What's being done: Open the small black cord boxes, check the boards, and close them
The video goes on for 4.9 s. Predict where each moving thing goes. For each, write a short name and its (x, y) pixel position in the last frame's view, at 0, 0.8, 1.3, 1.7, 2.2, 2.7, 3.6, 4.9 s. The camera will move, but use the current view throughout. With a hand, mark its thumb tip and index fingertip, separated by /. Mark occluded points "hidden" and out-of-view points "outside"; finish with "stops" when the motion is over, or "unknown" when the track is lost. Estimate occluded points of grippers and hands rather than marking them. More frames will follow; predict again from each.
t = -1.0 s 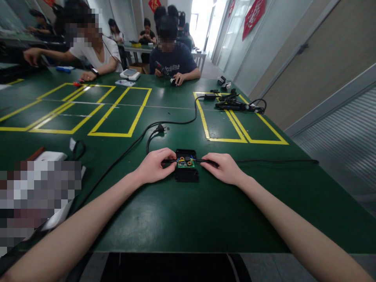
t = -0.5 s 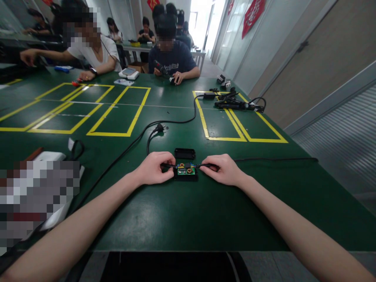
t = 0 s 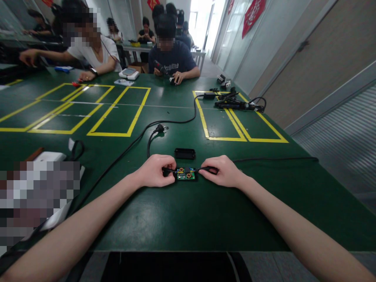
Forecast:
left hand: (170, 175)/(171, 174) (172, 168)/(174, 168) (173, 167)/(175, 170) (173, 167)/(175, 170) (174, 167)/(172, 172) (179, 171)/(174, 171) (181, 171)/(182, 163) (182, 172)/(183, 167)
right hand: (199, 172)/(202, 174) (200, 165)/(194, 164) (198, 173)/(193, 168) (197, 173)/(193, 169) (198, 172)/(194, 170) (195, 163)/(187, 157) (197, 159)/(194, 159) (196, 159)/(195, 154)

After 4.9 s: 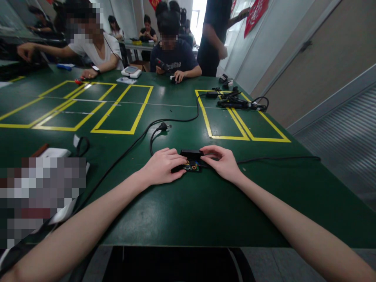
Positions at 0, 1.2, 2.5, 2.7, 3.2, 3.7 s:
black cord box lid: (192, 154) (191, 163) (192, 165) (192, 165) (193, 165) (190, 165)
left hand: (185, 169)/(186, 165) (182, 170)/(188, 162) (187, 173)/(187, 166) (187, 173)/(187, 167) (190, 174)/(188, 164) (191, 174)/(185, 167)
right hand: (199, 157)/(198, 152) (201, 160)/(199, 162) (192, 172)/(190, 164) (192, 173)/(191, 165) (193, 172)/(190, 164) (200, 164)/(189, 162)

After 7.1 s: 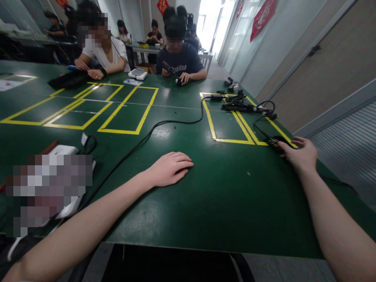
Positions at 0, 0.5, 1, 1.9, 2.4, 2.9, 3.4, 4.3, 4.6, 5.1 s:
black cord box base: (278, 149) (270, 147) (261, 146) (205, 191) (204, 190) (204, 187) (201, 184) (198, 180) stops
black cord box lid: (271, 142) (264, 141) (257, 140) (196, 168) (198, 161) (200, 160) (195, 159) (195, 154) stops
green circuit board with black cord: (278, 143) (272, 143) (265, 142) (203, 177) (202, 174) (201, 174) (199, 171) (197, 166) (197, 165) (198, 173)
left hand: (187, 171)/(194, 167) (187, 171)/(192, 169) (187, 171)/(191, 169) (195, 186)/(192, 170) (193, 184)/(194, 160) (190, 173)/(192, 166) (189, 171)/(192, 165) (186, 166)/(191, 158) (186, 165)/(185, 163) (184, 171)/(182, 172)

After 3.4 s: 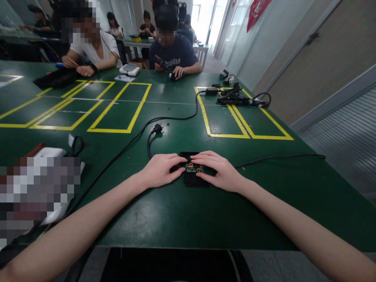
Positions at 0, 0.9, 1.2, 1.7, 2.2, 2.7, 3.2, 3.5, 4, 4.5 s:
black cord box base: (196, 181) (192, 177) (192, 177) (192, 177) (191, 175) (190, 171) (190, 171) (191, 171) (192, 173) (193, 175)
left hand: (183, 168)/(187, 162) (181, 163)/(186, 155) (181, 162)/(180, 160) (177, 169)/(176, 170) (176, 171)/(174, 172) (175, 168)/(179, 168) (175, 168)/(176, 171) (182, 173)/(183, 159) (183, 178)/(185, 165) (184, 181)/(189, 162)
right hand: (197, 173)/(190, 164) (201, 173)/(198, 168) (205, 163)/(203, 162) (207, 170)/(203, 169) (204, 171)/(202, 171) (203, 173)/(198, 169) (203, 172)/(196, 169) (201, 168)/(193, 153) (203, 162)/(197, 165) (203, 161)/(205, 162)

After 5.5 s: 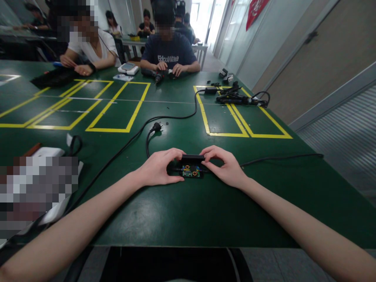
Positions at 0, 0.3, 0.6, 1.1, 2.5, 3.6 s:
black cord box lid: (193, 159) (193, 159) (192, 159) (192, 168) (190, 172) (190, 169)
left hand: (182, 180)/(180, 163) (182, 179)/(184, 160) (182, 179)/(185, 159) (182, 178)/(182, 167) (189, 181)/(184, 172) (190, 179)/(181, 171)
right hand: (203, 161)/(207, 165) (204, 161)/(208, 165) (204, 162)/(208, 166) (202, 173)/(201, 169) (193, 181)/(191, 171) (194, 178)/(192, 172)

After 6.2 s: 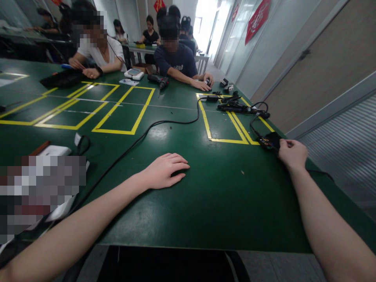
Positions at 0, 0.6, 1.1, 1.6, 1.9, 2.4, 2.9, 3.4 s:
black cord box base: (266, 145) (268, 145) (258, 145) (249, 146) (204, 175) (196, 196) (194, 188) (190, 180)
black cord box lid: (273, 139) (265, 141) (254, 141) (245, 141) (201, 159) (190, 169) (190, 160) (192, 155)
green circuit board with black cord: (266, 142) (273, 141) (264, 142) (256, 142) (205, 164) (196, 181) (193, 173) (189, 166)
left hand: (184, 175)/(189, 170) (185, 175)/(189, 171) (185, 174)/(188, 172) (184, 175)/(188, 172) (186, 176)/(192, 163) (191, 192)/(188, 172) (187, 181)/(188, 161) (182, 168)/(184, 158)
right hand: (281, 141)/(279, 141) (265, 141)/(284, 133) unknown

